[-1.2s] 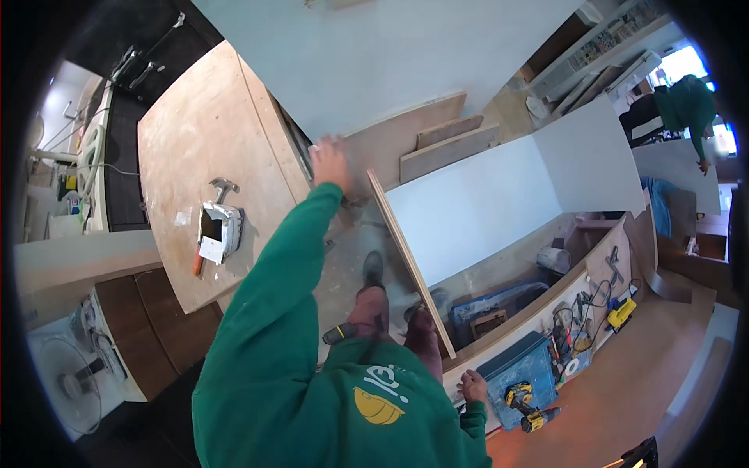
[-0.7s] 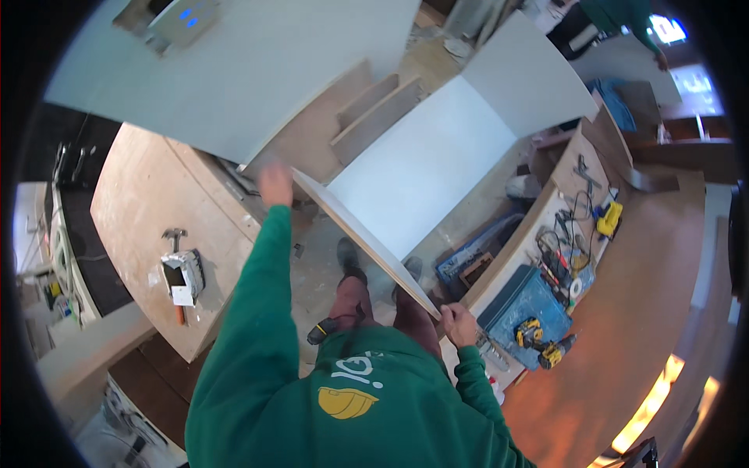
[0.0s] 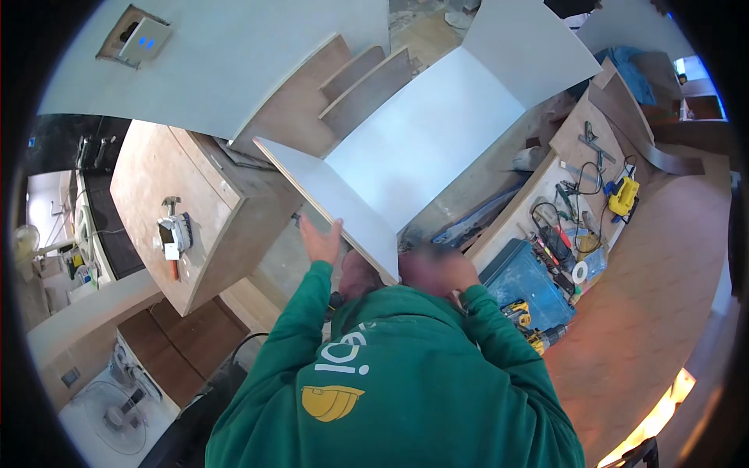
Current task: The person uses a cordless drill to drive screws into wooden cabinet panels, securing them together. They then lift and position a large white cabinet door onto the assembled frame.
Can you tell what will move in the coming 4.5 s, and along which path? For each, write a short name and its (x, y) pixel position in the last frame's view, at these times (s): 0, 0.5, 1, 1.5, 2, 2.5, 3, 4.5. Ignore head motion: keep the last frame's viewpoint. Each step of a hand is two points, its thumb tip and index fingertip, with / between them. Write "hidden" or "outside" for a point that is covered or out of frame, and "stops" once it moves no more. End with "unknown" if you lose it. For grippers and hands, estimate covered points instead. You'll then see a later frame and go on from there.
left hand: (337, 220)/(312, 213) (343, 218)/(343, 219) (341, 217)/(343, 218) (324, 205)/(319, 206) (310, 202)/(309, 203) (277, 183)/(283, 181) (315, 74)/(311, 81) unknown
right hand: (440, 265)/(443, 266) (455, 282)/(456, 280) (444, 260)/(444, 262) (442, 240)/(440, 241) (446, 242)/(445, 245) (452, 248)/(450, 250) (451, 238)/(451, 239) (568, 191)/(546, 173)

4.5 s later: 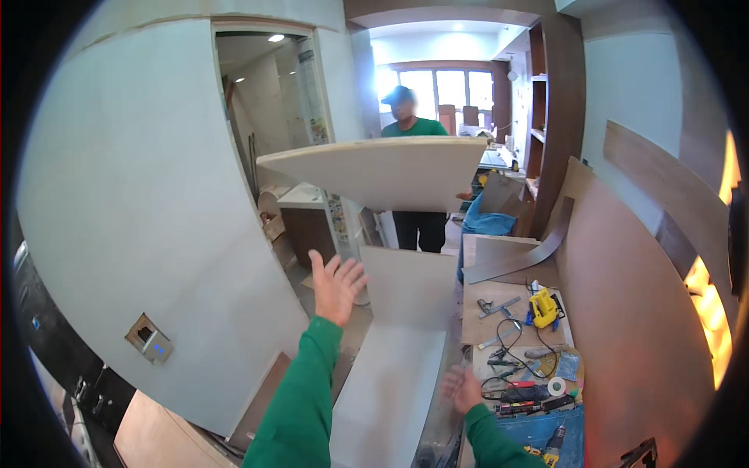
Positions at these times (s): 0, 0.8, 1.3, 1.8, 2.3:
large cabinet panel with white and brown wood-grain faces: (384, 173) (389, 293) (393, 330) (386, 320) (388, 319)
left hand: (311, 253)/(340, 258) (267, 313)/(281, 306) (292, 416)/(301, 414) (291, 422)/(307, 422) (297, 429)/(311, 431)
right hand: (472, 366)/(452, 370) (445, 323)/(418, 320) (431, 409)/(423, 415) (394, 414)/(396, 407) (387, 424)/(392, 421)

